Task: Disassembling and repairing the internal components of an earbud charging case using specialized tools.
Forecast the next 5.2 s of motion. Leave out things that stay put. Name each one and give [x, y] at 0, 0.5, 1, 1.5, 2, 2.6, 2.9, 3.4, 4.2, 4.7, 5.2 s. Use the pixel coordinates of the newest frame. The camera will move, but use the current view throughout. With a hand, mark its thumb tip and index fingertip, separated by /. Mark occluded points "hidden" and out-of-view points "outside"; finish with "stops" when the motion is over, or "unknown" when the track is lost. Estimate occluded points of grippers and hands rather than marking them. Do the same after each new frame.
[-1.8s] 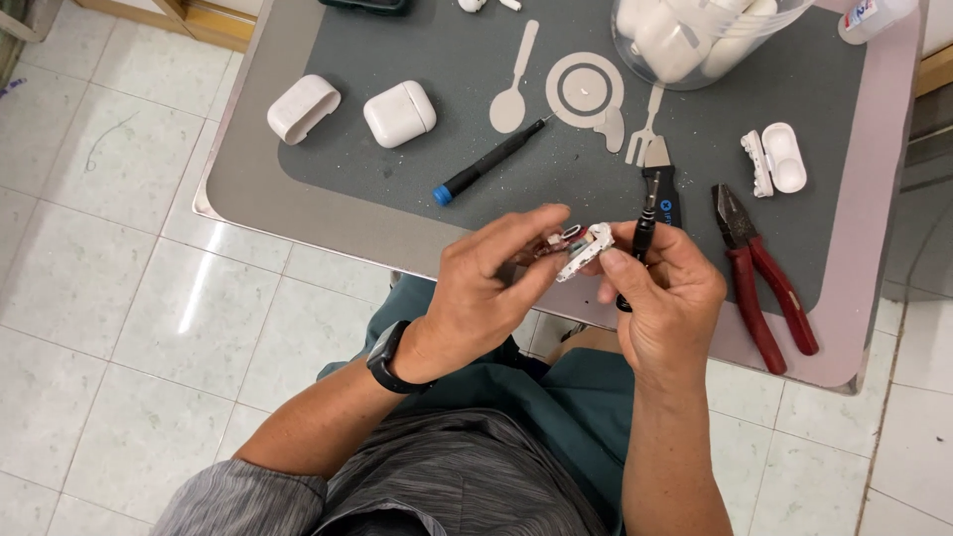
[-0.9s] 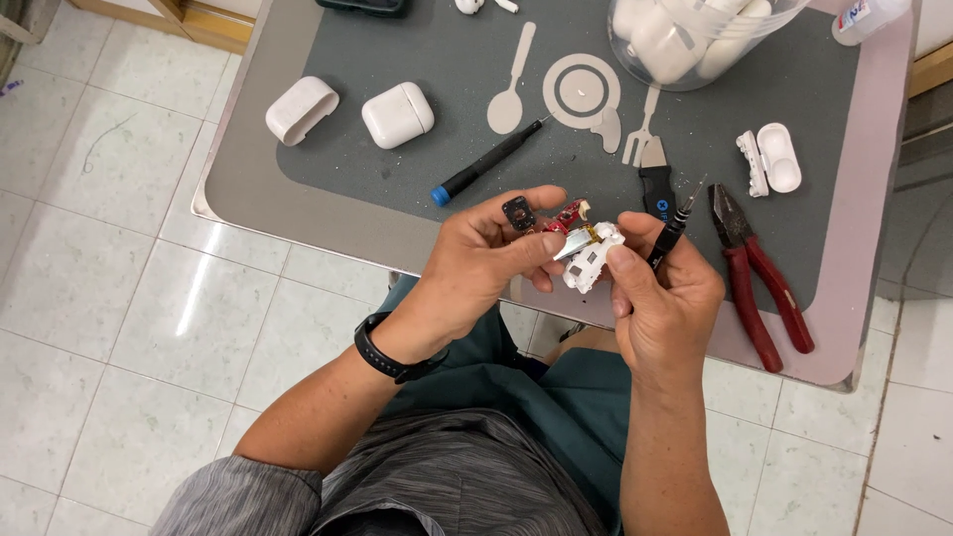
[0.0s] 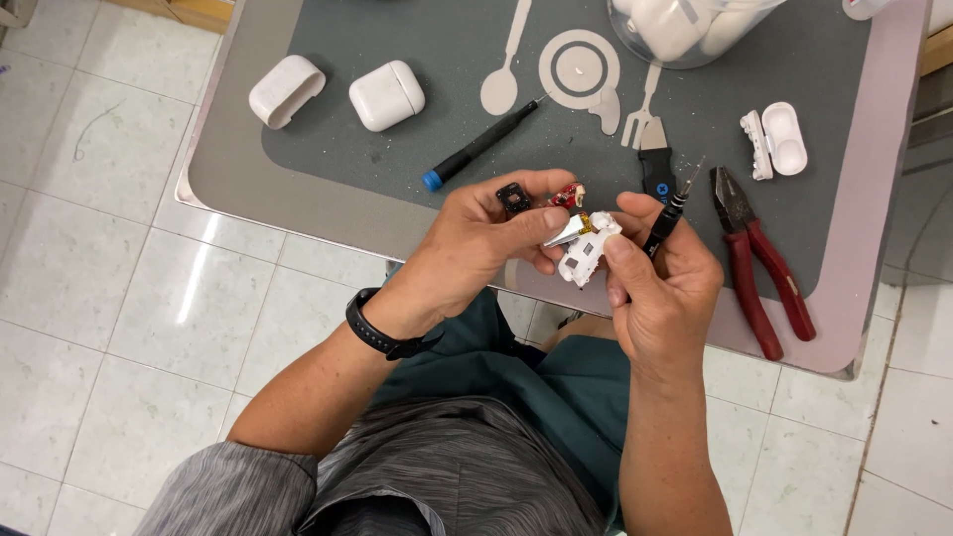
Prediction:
white plastic inner frame of earbud case: [588, 250] [591, 247] [593, 250] [598, 252] [597, 251] [596, 251] [595, 253] [591, 268] [619, 256] [620, 240] [626, 237]
red circuit board with battery: [561, 208] [567, 202] [565, 200] [564, 201] [558, 192] [552, 217] [556, 216] [545, 212] [514, 194] [529, 174] [529, 174]
black precision screwdriver with silver rings: [666, 220] [668, 217] [664, 215] [664, 211] [663, 208] [669, 212] [663, 214] [651, 221] [689, 219] [695, 218] [700, 214]
black screwdriver with blue cap: [479, 146] [479, 146] [479, 146] [479, 146] [479, 146] [479, 146] [479, 146] [479, 146] [479, 146] [510, 116] [462, 109]
left hand: [561, 217]/[570, 180] [567, 209]/[575, 171] [566, 208]/[572, 168] [560, 204]/[570, 163] [553, 200]/[555, 154] [576, 252]/[579, 185] [574, 246]/[577, 180] [559, 243]/[562, 171] [532, 216]/[527, 165] [515, 178]/[513, 132] [610, 272]/[619, 218]
right hand: [609, 241]/[625, 201] [613, 237]/[628, 197] [618, 237]/[626, 199] [620, 236]/[627, 197] [622, 236]/[624, 195] [616, 237]/[630, 193] [605, 245]/[631, 196] [595, 257]/[616, 200] [629, 241]/[637, 190] [643, 229]/[644, 194] [653, 222]/[646, 208]

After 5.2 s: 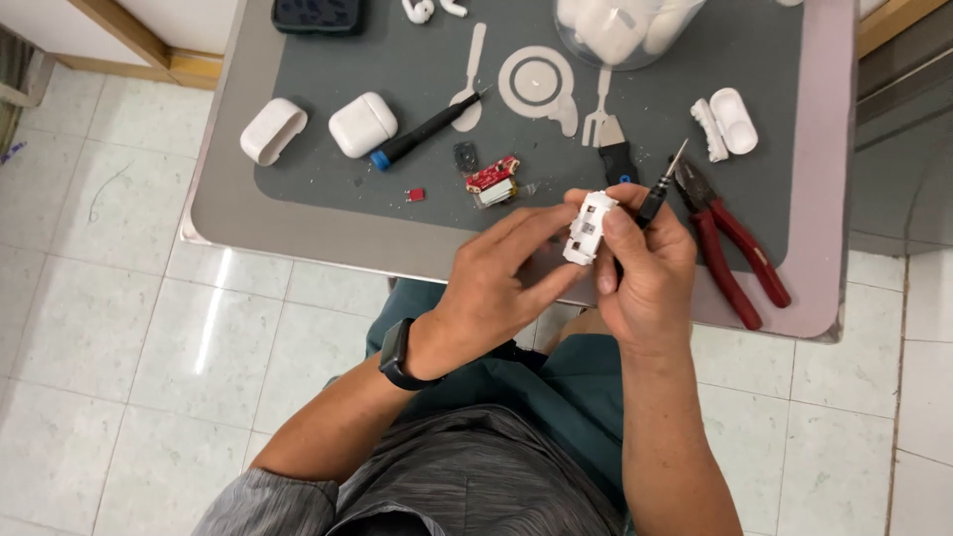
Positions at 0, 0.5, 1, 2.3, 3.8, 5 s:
white plastic inner frame of earbud case: [590, 228] [593, 254] [582, 336] outside [535, 528] [516, 495]
black precision screwdriver with silver rings: [654, 199] [659, 254] [665, 354] outside outside outside
left hand: [579, 262]/[578, 210] [579, 268]/[582, 221] [558, 366]/[562, 321] outside outside/[519, 517] [508, 523]/[502, 478]
right hand: [613, 212]/[606, 200] [594, 250]/[614, 233] [602, 343]/[621, 321] outside [576, 528]/[571, 483] [573, 515]/[570, 474]

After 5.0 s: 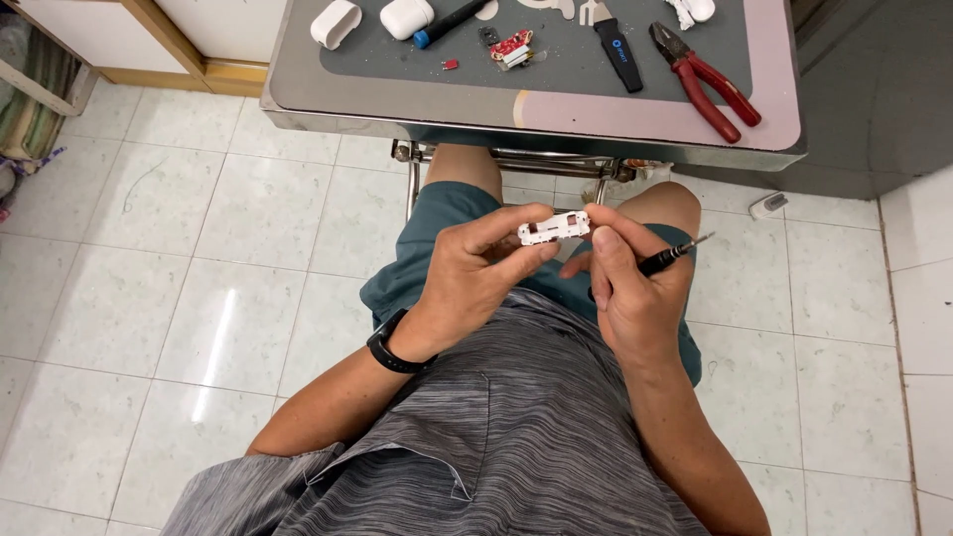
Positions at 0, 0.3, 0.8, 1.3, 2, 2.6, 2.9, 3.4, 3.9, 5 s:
white plastic inner frame of earbud case: [554, 228] [556, 232] [556, 237] [547, 233] [556, 233] [563, 232] [559, 234] [559, 236] [532, 220] [520, 224]
black precision screwdriver with silver rings: [664, 259] [669, 266] [666, 267] [654, 260] [649, 262] [655, 267] [660, 270] [661, 272] hidden [531, 236]
left hand: [549, 251]/[542, 204] [554, 251]/[551, 204] [562, 254]/[559, 214] [540, 243]/[543, 208] [548, 257]/[557, 211] [556, 262]/[564, 218] [558, 257]/[553, 201] [558, 259]/[550, 202] [525, 239]/[519, 195] [518, 237]/[518, 202]
right hand: [602, 236]/[596, 208] [601, 240]/[599, 212] [599, 242]/[596, 215] [583, 237]/[582, 211] [579, 237]/[589, 209] [577, 241]/[595, 213] [588, 242]/[603, 217] [587, 245]/[603, 223] [625, 247]/[595, 217] [567, 227]/[590, 253]

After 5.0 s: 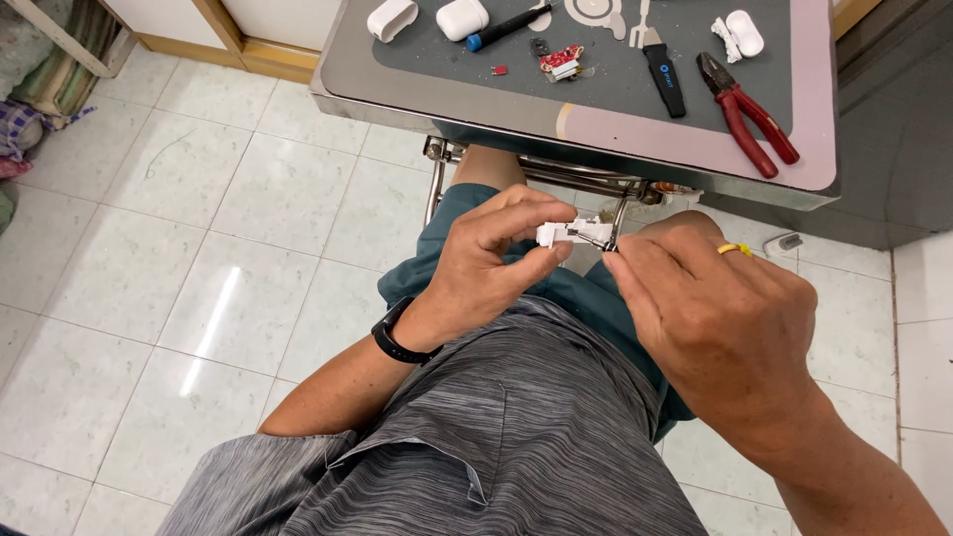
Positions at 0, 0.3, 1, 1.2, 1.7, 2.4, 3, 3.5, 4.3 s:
white plastic inner frame of earbud case: [573, 232] [574, 234] [562, 215] [555, 206] [523, 210] [541, 207] [549, 207] [554, 211] [553, 151]
black precision screwdriver with silver rings: [608, 244] [603, 245] [584, 228] [633, 251] [628, 67] [658, 84] stops
black screwdriver with blue cap: [506, 27] [506, 27] [506, 27] [506, 27] [506, 27] [506, 27] [506, 27] [501, 43] [771, 112]
left hand: [568, 245]/[575, 210] [565, 244]/[575, 210] [555, 228]/[558, 200] [553, 221]/[546, 180] [524, 223]/[519, 195] [539, 195]/[550, 205] [555, 196]/[562, 195] [563, 200]/[575, 193] [532, 144]/[549, 104]
right hand: [619, 241]/[641, 269] [615, 238]/[646, 278] [590, 219]/[615, 250] [608, 228]/[608, 217] [634, 92]/[635, 74] [745, 114]/[755, 102] [746, 69]/[748, 58] [557, 27]/[545, 32] [661, 129]/[650, 130]

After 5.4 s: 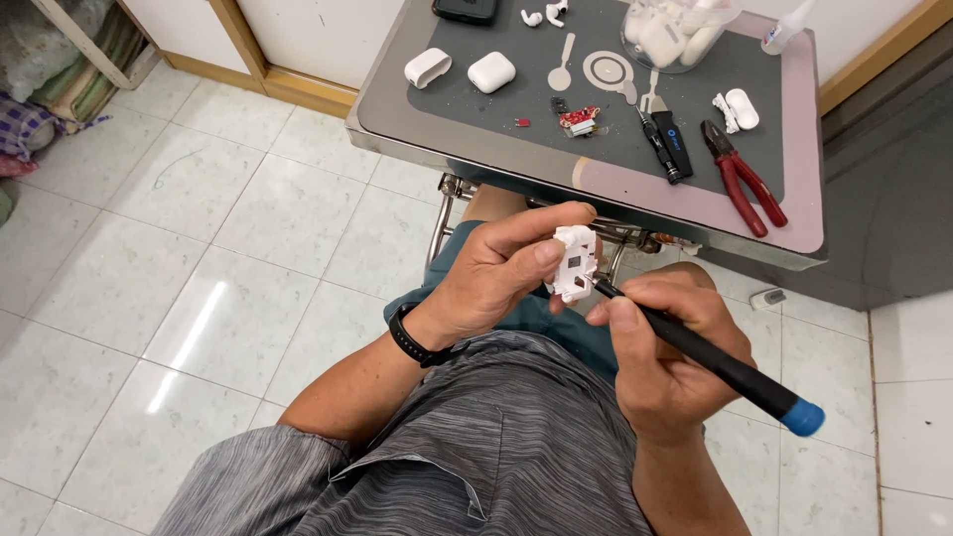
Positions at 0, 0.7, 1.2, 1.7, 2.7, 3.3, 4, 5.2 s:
white plastic inner frame of earbud case: [573, 262] [590, 261] [623, 274] [625, 284] [605, 280] [598, 298] [629, 284] [640, 298]
black screwdriver with blue cap: [707, 354] [710, 298] hidden hidden [709, 311] [733, 359] [723, 324] [725, 339]
left hand: [556, 251]/[588, 212] [580, 284]/[593, 215] [629, 320]/[639, 224] [648, 324]/[639, 232] [604, 332]/[611, 234] [608, 365]/[627, 244] [644, 337]/[644, 221] [648, 352]/[660, 244]
right hand: [619, 296]/[633, 291] [631, 272]/[633, 265] [657, 254]/[624, 257] [647, 259]/[613, 259] [653, 289]/[645, 279] [632, 310]/[634, 306] [688, 296]/[675, 286] [688, 308]/[679, 296]

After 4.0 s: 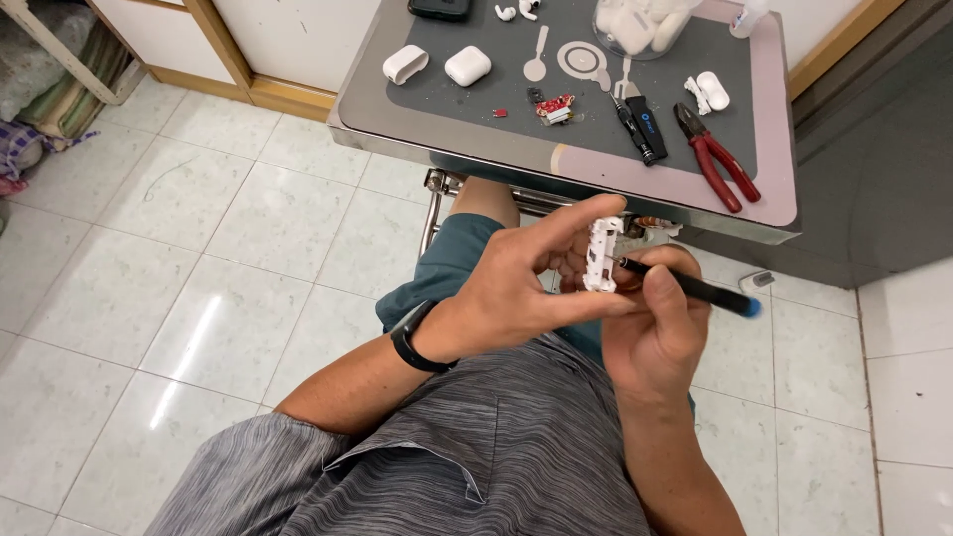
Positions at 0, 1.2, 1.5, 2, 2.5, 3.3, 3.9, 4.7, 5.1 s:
white plastic inner frame of earbud case: [602, 255] [613, 267] [617, 272] [620, 263] [602, 268] [600, 253] [614, 248] [604, 266] [608, 272]
black screwdriver with blue cap: [691, 286] [693, 298] [681, 285] [674, 265] [721, 277] [681, 333] [692, 286] [724, 365] [724, 362]
left hand: [619, 304]/[612, 193] [623, 319]/[628, 214] [630, 322]/[638, 223] [643, 305]/[642, 211] [612, 317]/[621, 213] [606, 296]/[610, 206] [613, 289]/[620, 206] [615, 310]/[633, 219] [616, 318]/[636, 228]
right hand: [661, 266]/[649, 258] [661, 277]/[653, 266] [663, 268]/[646, 261] [662, 250]/[637, 254] [673, 255]/[650, 258] [605, 273]/[647, 254] [629, 249]/[656, 233] [663, 300]/[647, 290] [659, 294]/[641, 291]

